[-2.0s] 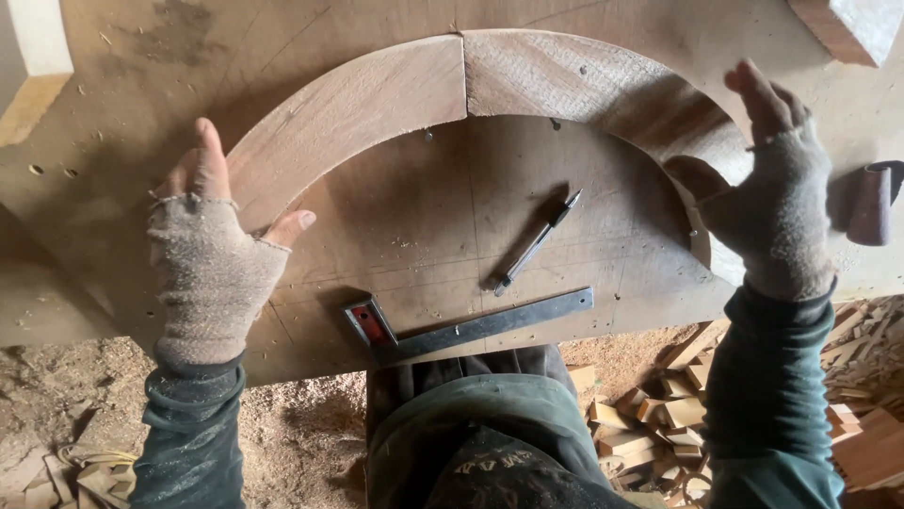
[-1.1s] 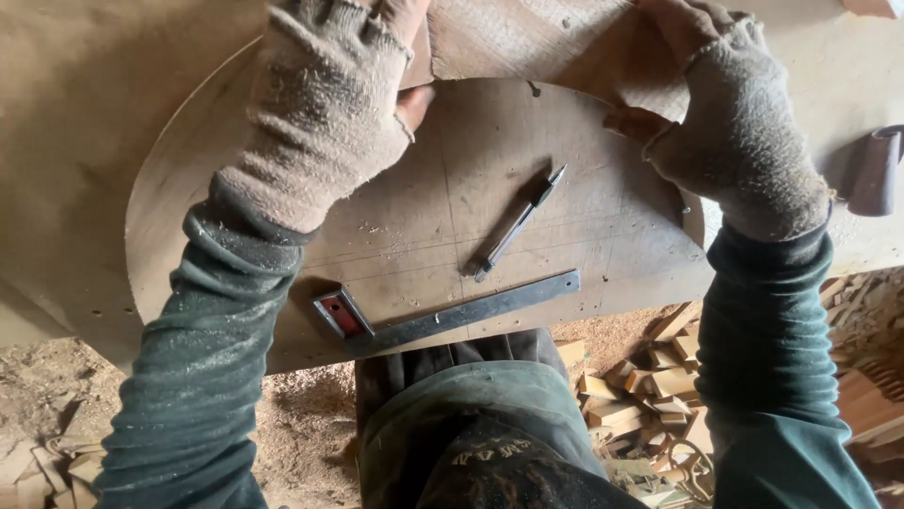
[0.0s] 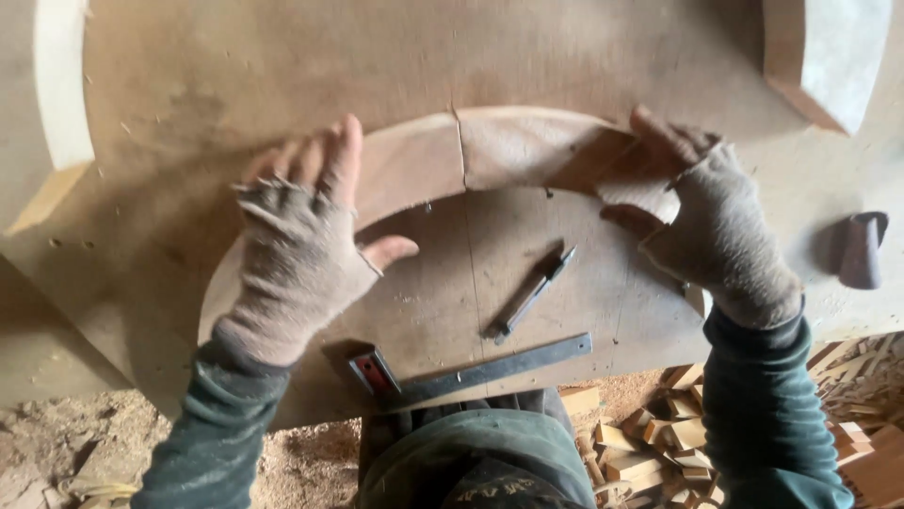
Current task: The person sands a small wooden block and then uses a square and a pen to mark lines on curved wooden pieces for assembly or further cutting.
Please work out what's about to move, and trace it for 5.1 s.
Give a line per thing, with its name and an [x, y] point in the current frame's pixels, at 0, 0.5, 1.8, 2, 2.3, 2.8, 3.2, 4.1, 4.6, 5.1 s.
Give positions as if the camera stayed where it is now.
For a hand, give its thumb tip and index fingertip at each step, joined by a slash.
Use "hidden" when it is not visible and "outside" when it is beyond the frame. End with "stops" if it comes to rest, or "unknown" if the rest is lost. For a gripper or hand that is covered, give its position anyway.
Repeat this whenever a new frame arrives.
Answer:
semicircular wooden arch: [462, 150] [461, 152] [444, 148] [452, 150] [453, 143] [468, 153] [475, 160] [470, 151] [273, 341] [273, 341]
left hand: [419, 250]/[344, 124] [440, 193]/[440, 105] [460, 197]/[412, 114] [407, 187]/[341, 102] [343, 171]/[321, 147] [348, 178]/[329, 148] [351, 182]/[338, 148] [352, 192]/[302, 146] [354, 424]/[346, 408] [314, 466]/[308, 442]

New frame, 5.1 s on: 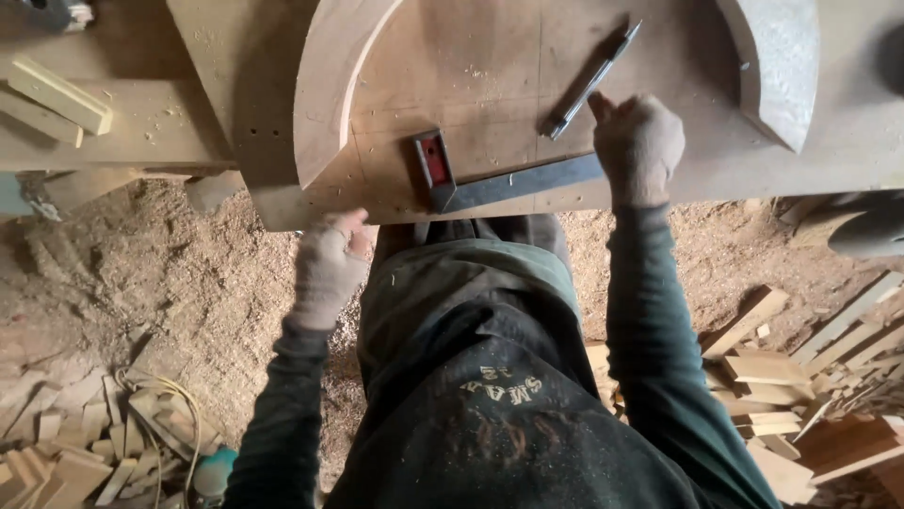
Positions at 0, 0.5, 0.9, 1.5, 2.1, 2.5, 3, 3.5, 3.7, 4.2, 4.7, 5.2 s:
black and clear ballpoint pen: [595, 79] [620, 59] hidden hidden hidden hidden [490, 257] [520, 311] [511, 322] [573, 215] [612, 181] [491, 249]
metal try square with red handle: [489, 188] [489, 188] [489, 188] [489, 188] [490, 182] [498, 194] [468, 244] [497, 271] [477, 285] [566, 177] [594, 158] [592, 158]
left hand: [370, 226]/[365, 210] [329, 30]/outside outside outside [365, 290]/[362, 289] [390, 287]/[386, 277] [338, 229]/[340, 210] [429, 229]/[440, 193] [452, 268]/[468, 217] [294, 178]/[290, 159] [278, 117]/[261, 78] [320, 88]/[293, 63]
right hand: [586, 97]/[611, 136] [611, 92]/[612, 77] unknown

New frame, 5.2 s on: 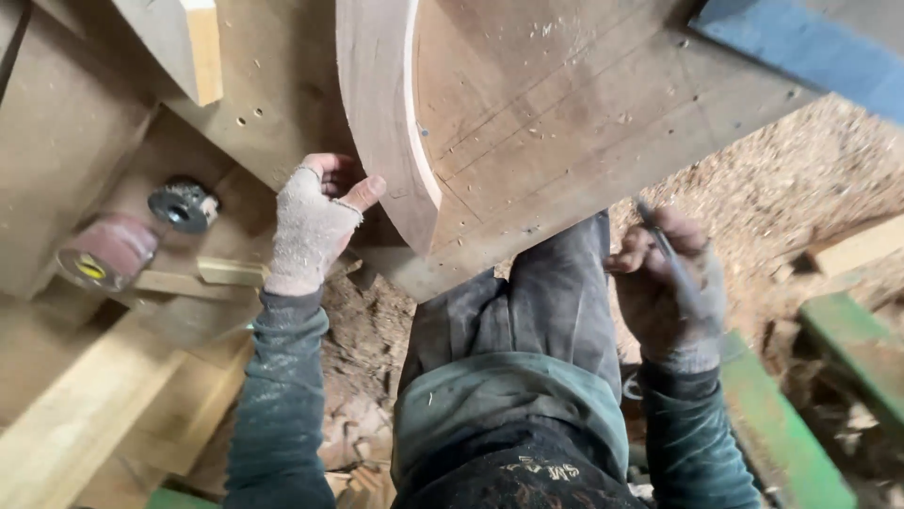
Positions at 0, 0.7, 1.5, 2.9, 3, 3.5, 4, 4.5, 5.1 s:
black and clear ballpoint pen: [670, 259] [508, 227] [515, 252] [519, 241] [504, 224] [489, 208] stops
left hand: [384, 180]/[351, 168] [393, 188]/[350, 181] [389, 182]/[362, 183] [390, 188]/[364, 187] [390, 185]/[364, 185] [393, 188]/[366, 183] [400, 184]/[372, 181] [391, 190]/[363, 183] [389, 192]/[361, 185]
right hand: [660, 260]/[661, 220] [498, 200]/[480, 193] [498, 223]/[494, 206] [506, 217]/[493, 205] [493, 203]/[480, 192] [473, 184]/[464, 175] stops

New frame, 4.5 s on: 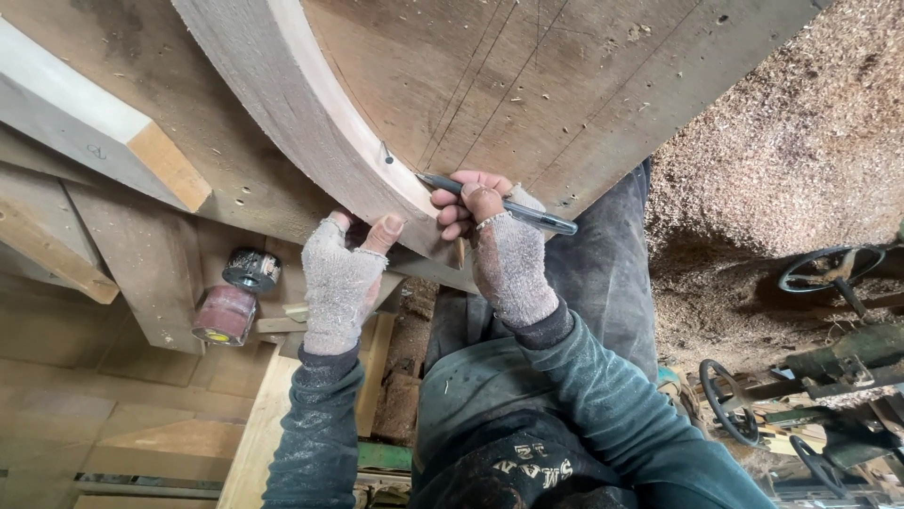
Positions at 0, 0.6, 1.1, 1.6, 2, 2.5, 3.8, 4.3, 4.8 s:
black and clear ballpoint pen: [497, 202] [497, 201] [498, 201] [497, 202] [499, 205] [517, 212] outside [770, 40] outside
metal try square with red handle: hidden hidden hidden hidden hidden hidden outside outside [700, 6]
right hand: [468, 185]/[455, 176] [468, 184]/[455, 175] [469, 184]/[455, 176] [468, 186]/[456, 176] [470, 188]/[455, 179] [493, 192]/[477, 179] outside [691, 60]/outside outside

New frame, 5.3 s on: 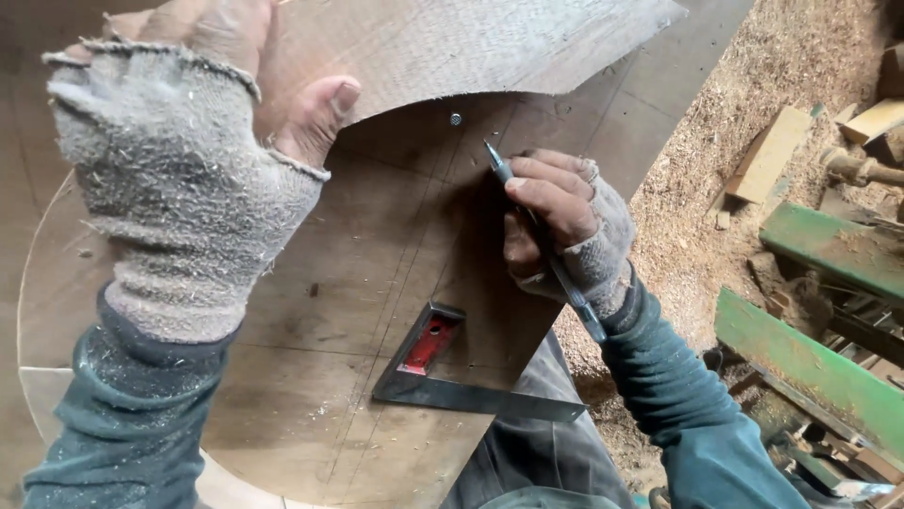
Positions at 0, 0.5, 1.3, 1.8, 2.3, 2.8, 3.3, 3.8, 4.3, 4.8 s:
black and clear ballpoint pen: [545, 240] [521, 223] [619, 296] outside [814, 341] outside outside outside outside outside
left hand: [353, 66]/outside [361, 79]/outside [370, 187]/[159, 98] [723, 353]/[692, 334] [636, 420]/[607, 425] [616, 427]/[589, 420] outside outside outside outside
right hand: [522, 205]/[518, 189] [493, 199]/[496, 167] [578, 298]/[551, 260] [881, 159]/[849, 135] [723, 332]/[698, 342] [816, 308]/[775, 300] outside outside outside outside

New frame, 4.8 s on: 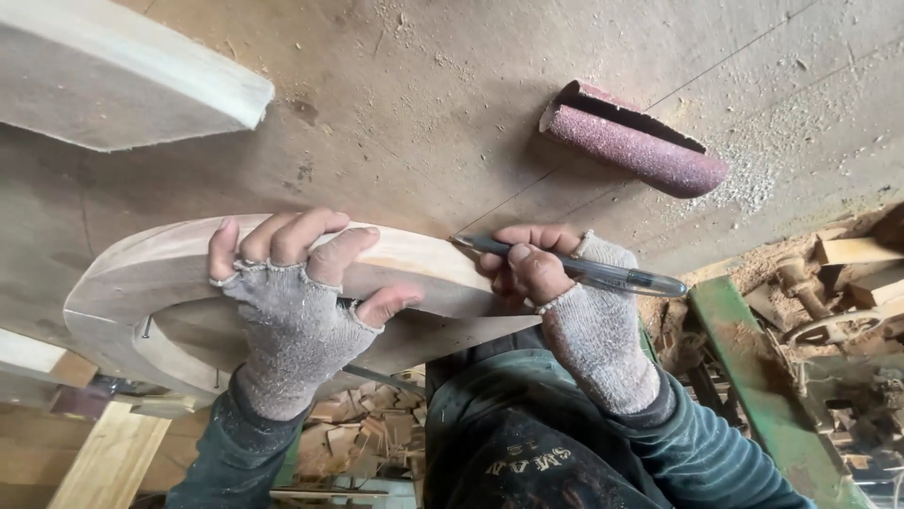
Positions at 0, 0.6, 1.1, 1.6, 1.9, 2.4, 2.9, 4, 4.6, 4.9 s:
black and clear ballpoint pen: [571, 266] [565, 265] [562, 266] [565, 268] [564, 268] [564, 274] [613, 302] [429, 507] [398, 504] outside
left hand: [426, 293]/[362, 238] [428, 290]/[368, 235] [424, 289]/[365, 234] [426, 290]/[363, 235] [425, 290]/[362, 234] [424, 291]/[361, 235] [423, 299]/[365, 237] [393, 410]/[387, 408] [319, 470]/[315, 469] [292, 466]/[292, 465]
right hand: [520, 244]/[501, 239] [515, 245]/[497, 238] [512, 246]/[494, 239] [512, 250]/[495, 244] [511, 249]/[491, 243] [511, 253]/[493, 244] [573, 282]/[556, 258] [415, 445]/[406, 449] [382, 473]/[373, 465] outside/[307, 496]

